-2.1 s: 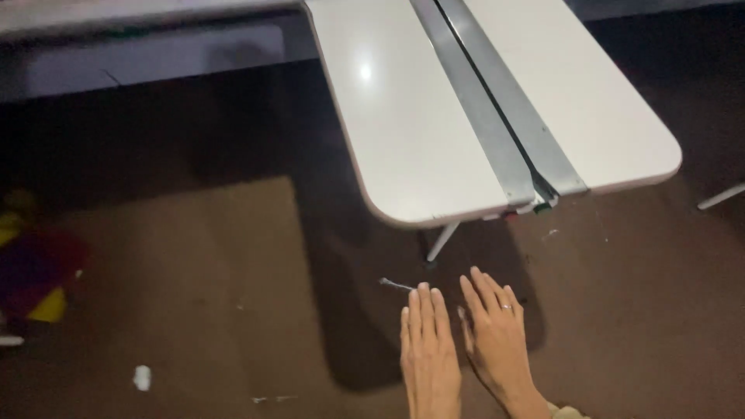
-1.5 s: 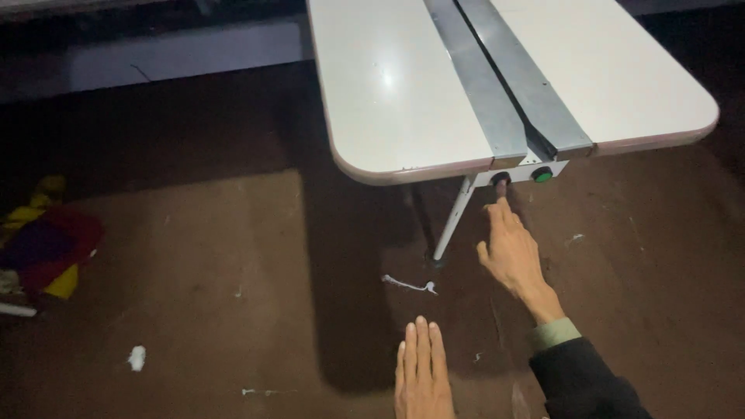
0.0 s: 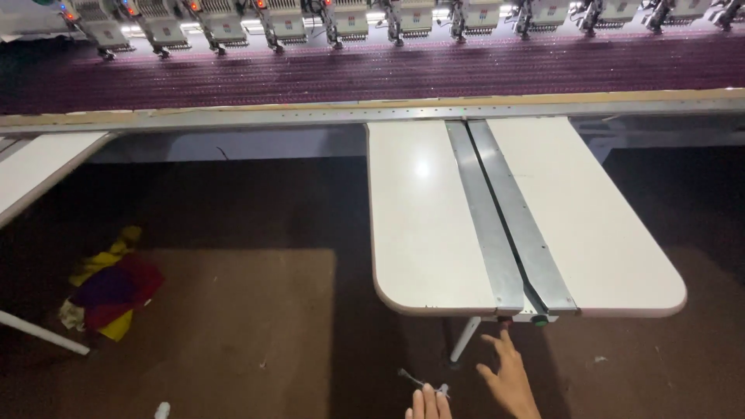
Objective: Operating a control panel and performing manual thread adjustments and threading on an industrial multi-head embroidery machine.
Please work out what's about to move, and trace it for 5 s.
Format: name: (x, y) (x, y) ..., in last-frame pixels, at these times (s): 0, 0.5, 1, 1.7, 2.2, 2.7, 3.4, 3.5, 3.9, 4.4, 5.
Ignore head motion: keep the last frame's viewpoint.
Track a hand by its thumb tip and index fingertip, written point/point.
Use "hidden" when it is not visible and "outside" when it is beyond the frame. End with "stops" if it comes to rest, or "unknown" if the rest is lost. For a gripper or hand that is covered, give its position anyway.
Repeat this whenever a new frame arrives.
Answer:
left hand: (445, 401)/(442, 395) outside outside outside/(466, 400) (475, 380)/(484, 336) (481, 378)/(489, 330) (483, 366)/(484, 329) (477, 368)/(480, 331) (477, 377)/(482, 334) (478, 369)/(479, 334) (482, 381)/(485, 339)
right hand: (479, 368)/(482, 335) (471, 356)/(476, 324) (481, 357)/(480, 327) (485, 362)/(482, 337) (479, 354)/(483, 343) (475, 359)/(477, 336) (469, 363)/(466, 332) stops

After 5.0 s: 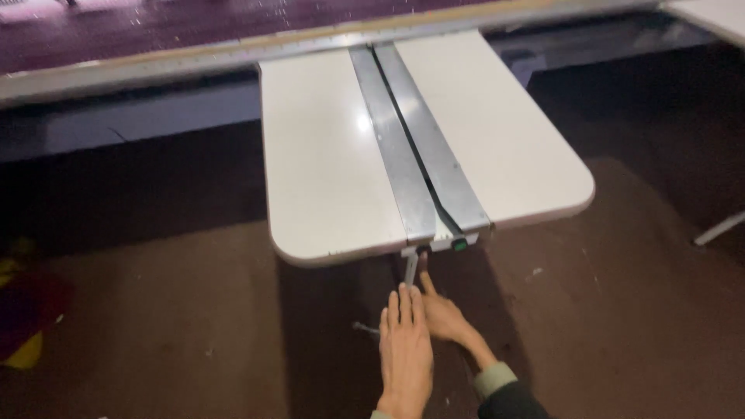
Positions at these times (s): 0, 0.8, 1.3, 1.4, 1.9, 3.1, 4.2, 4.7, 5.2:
left hand: (415, 333)/(413, 289) (416, 348)/(414, 297) (417, 342)/(414, 298) (418, 341)/(415, 297) (419, 344)/(416, 297) (416, 335)/(414, 294) (412, 337)/(409, 293) (407, 338)/(406, 292) (411, 345)/(413, 294)
right hand: (406, 317)/(401, 290) (404, 313)/(406, 307) (404, 313)/(406, 305) (406, 312)/(407, 305) (407, 315)/(403, 301) (405, 314)/(405, 301) (409, 303)/(408, 292) (412, 306)/(413, 294) (417, 305)/(416, 294)

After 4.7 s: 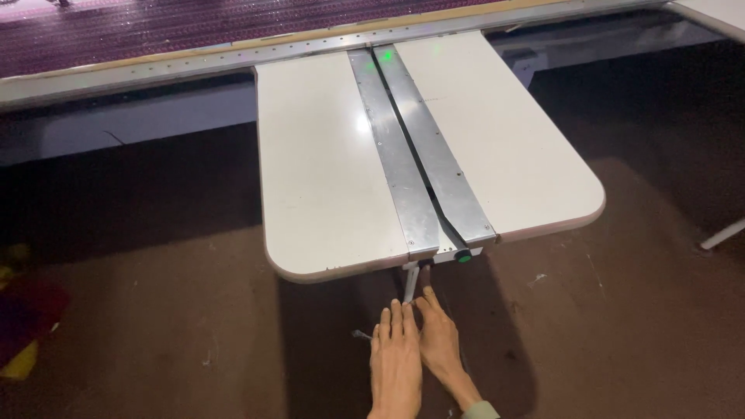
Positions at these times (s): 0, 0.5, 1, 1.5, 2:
left hand: (407, 354)/(406, 306) (411, 363)/(413, 309) (422, 360)/(414, 312) outside/(533, 406) unknown
right hand: (413, 320)/(413, 308) (417, 321)/(416, 309) (440, 360)/(434, 321) outside unknown

